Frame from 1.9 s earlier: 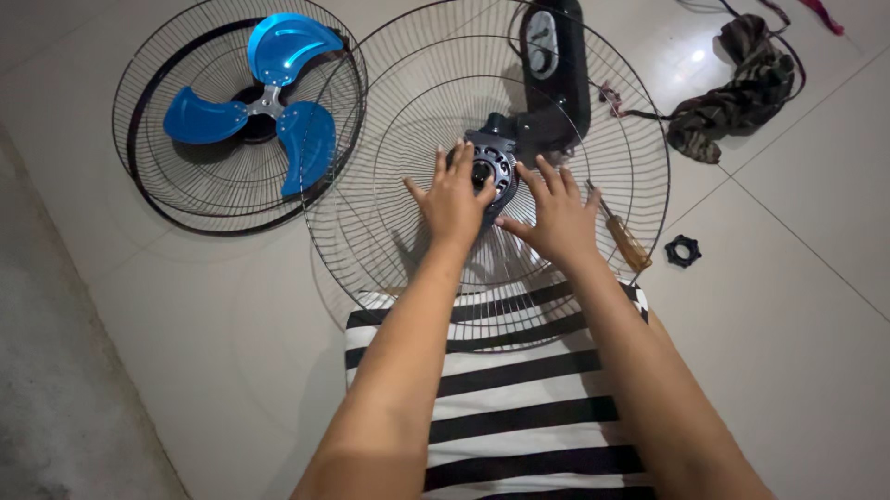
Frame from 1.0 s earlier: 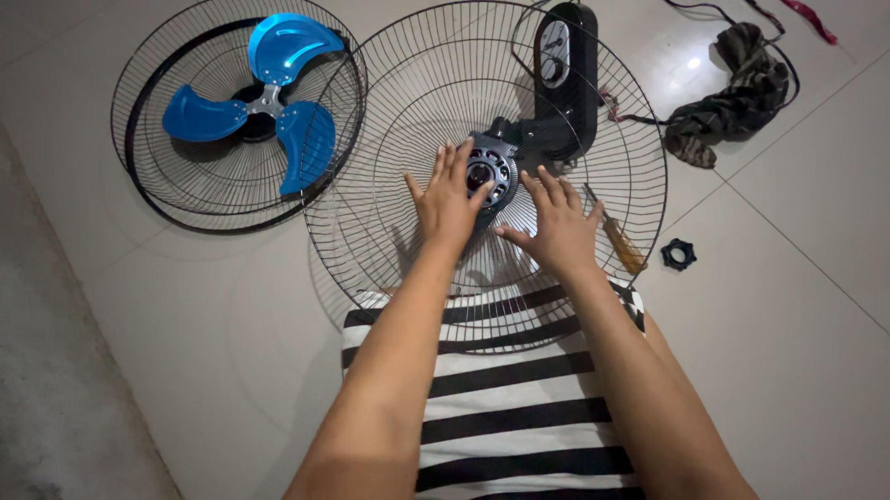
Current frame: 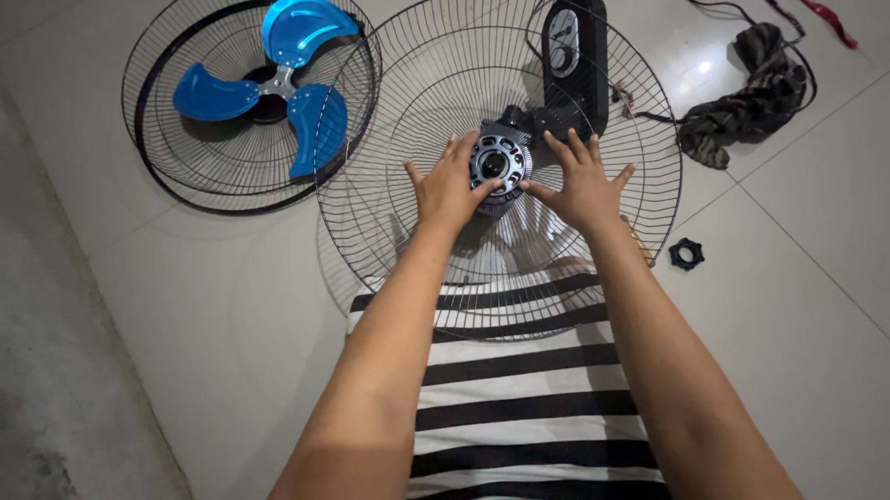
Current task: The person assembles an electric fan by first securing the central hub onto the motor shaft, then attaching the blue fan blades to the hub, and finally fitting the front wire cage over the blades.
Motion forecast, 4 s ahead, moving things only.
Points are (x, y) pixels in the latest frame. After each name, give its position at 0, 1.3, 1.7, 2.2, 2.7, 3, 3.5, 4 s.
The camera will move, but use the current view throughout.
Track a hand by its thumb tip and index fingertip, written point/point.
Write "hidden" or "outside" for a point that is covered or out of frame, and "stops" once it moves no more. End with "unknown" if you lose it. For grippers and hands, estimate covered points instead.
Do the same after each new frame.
black plastic lock nut: (686, 254) (686, 254) (686, 254) (686, 254) (681, 242) (712, 239) (679, 174) (514, 166)
left hand: (501, 184)/(472, 133) (495, 197)/(472, 122) (495, 199)/(476, 129) (491, 198)/(472, 129) (488, 197)/(474, 129) (487, 199)/(473, 131) (483, 204)/(468, 139) (484, 206)/(465, 131)
right hand: (519, 191)/(550, 136) (538, 216)/(560, 161) (541, 218)/(562, 166) (701, 193)/(707, 174) (658, 255)/(687, 231) (693, 231)/(718, 226) (702, 179)/(689, 166) (538, 166)/(536, 158)

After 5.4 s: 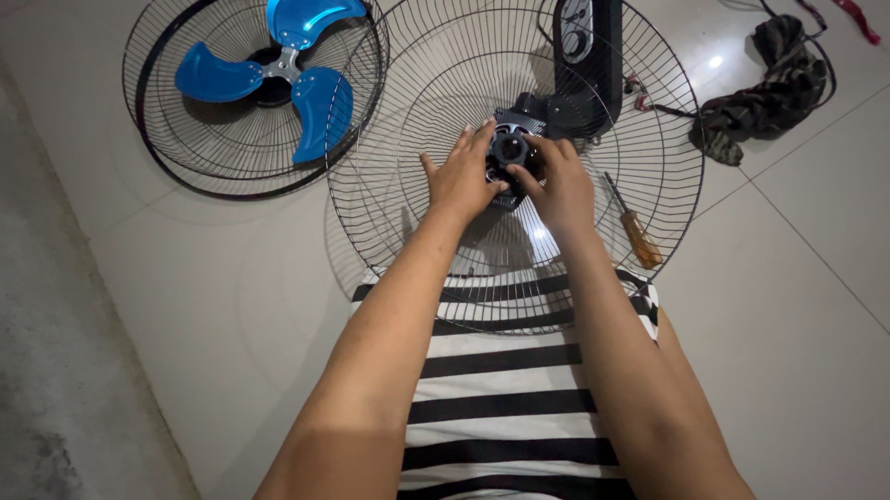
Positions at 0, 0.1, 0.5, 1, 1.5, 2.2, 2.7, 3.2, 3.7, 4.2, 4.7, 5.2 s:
right hand: (511, 170)/(529, 141) (512, 170)/(533, 147) (507, 173)/(525, 129) (512, 175)/(517, 131) (521, 175)/(512, 134) (507, 174)/(522, 129) (496, 175)/(538, 141) (509, 177)/(523, 132) (503, 172)/(530, 128) (514, 164)/(550, 116) (523, 164)/(568, 128) (512, 178)/(532, 132)

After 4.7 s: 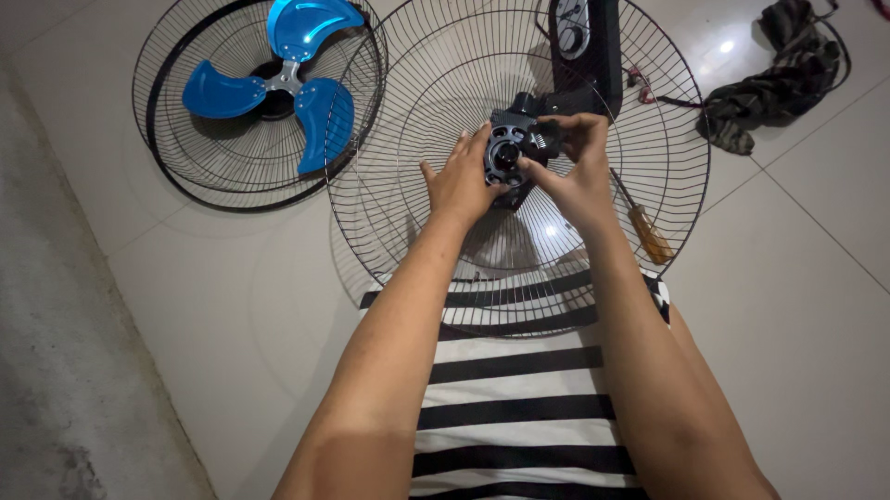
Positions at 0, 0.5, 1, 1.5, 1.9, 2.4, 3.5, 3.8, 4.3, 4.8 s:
right hand: (521, 166)/(565, 127) (511, 180)/(529, 133) (504, 179)/(514, 129) (503, 175)/(524, 136) (508, 176)/(522, 132) (509, 176)/(521, 131) (500, 184)/(528, 127) (505, 184)/(537, 137) stops

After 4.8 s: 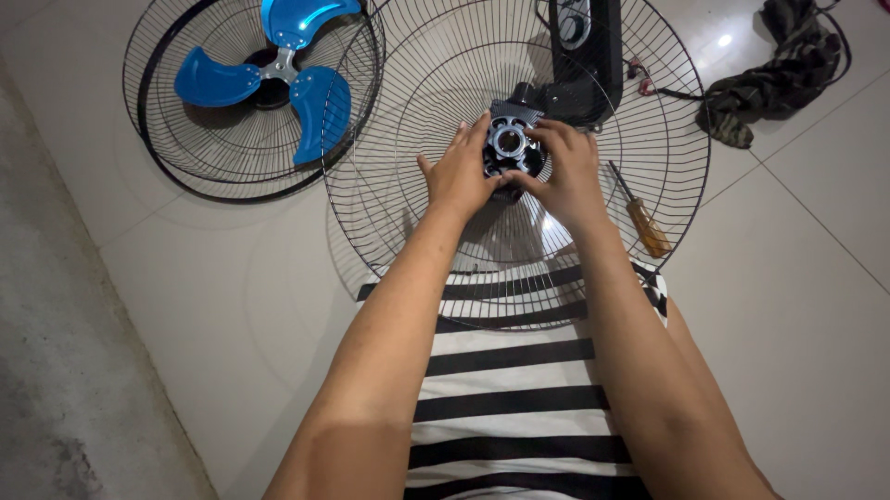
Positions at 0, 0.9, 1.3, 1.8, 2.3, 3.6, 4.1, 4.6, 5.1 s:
right hand: (509, 179)/(533, 132) (510, 175)/(541, 136) (510, 175)/(537, 155) (511, 178)/(536, 130) (510, 177)/(536, 158) (511, 178)/(534, 149) (513, 176)/(540, 150) (515, 176)/(535, 129) (506, 171)/(539, 136)

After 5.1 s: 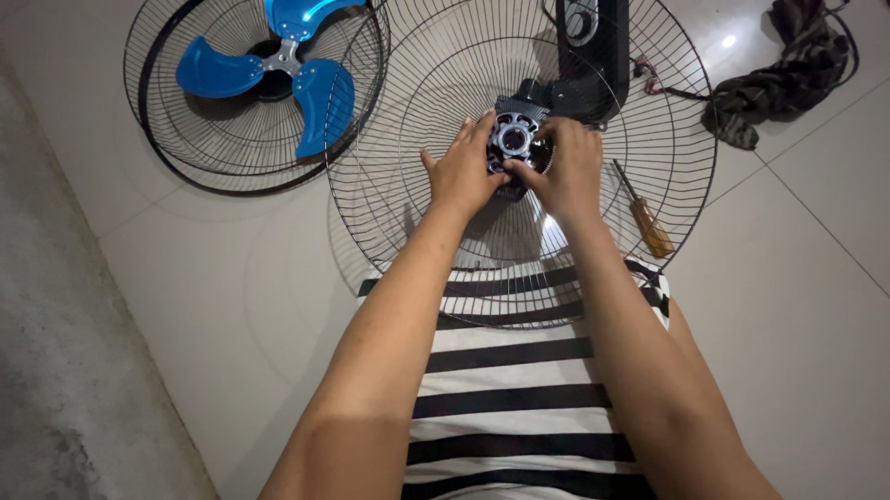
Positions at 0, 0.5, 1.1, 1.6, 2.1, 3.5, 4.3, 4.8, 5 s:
left hand: (509, 182)/(489, 110) (510, 182)/(489, 111) (511, 181)/(483, 112) (509, 183)/(486, 118) (508, 183)/(485, 117) (507, 182)/(486, 119) (436, 137)/(434, 110) (449, 129)/(466, 110) (450, 130)/(466, 113)
right hand: (510, 167)/(544, 132) (512, 169)/(541, 122) (516, 165)/(539, 141) (511, 166)/(527, 121) (509, 163)/(531, 121) (508, 167)/(533, 123) (508, 170)/(526, 126) (509, 171)/(538, 129) (512, 171)/(534, 146)

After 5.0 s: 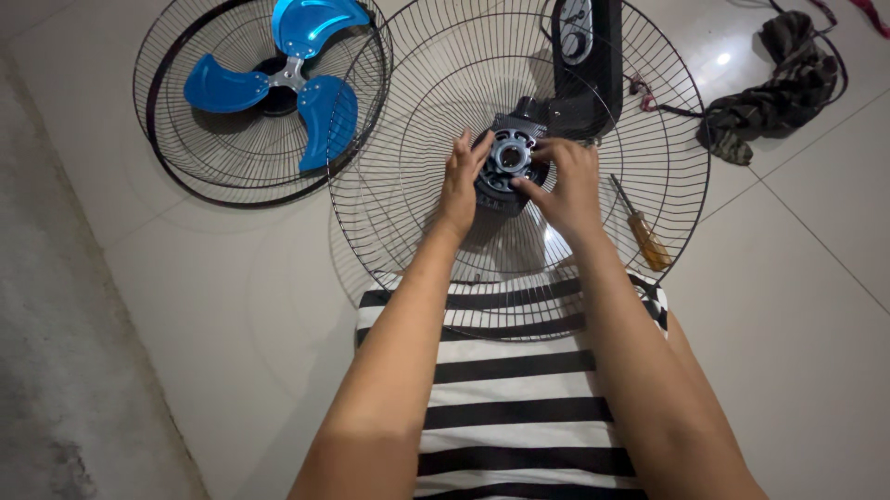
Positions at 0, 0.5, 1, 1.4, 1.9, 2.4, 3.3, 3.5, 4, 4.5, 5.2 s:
left hand: (453, 144)/(468, 128) (452, 144)/(472, 127) (451, 145)/(479, 130) (455, 144)/(478, 131) (454, 145)/(479, 131) (454, 152)/(470, 135) (455, 152)/(476, 139) (458, 152)/(477, 138) (468, 154)/(478, 139) stops
right hand: (513, 184)/(535, 159) (514, 183)/(534, 138) (516, 184)/(537, 120) (508, 183)/(537, 123) (508, 182)/(534, 120) (507, 182)/(530, 122) (507, 181)/(520, 132) (501, 179)/(526, 141) (507, 183)/(537, 145) (506, 180)/(535, 138) (510, 181)/(534, 127)

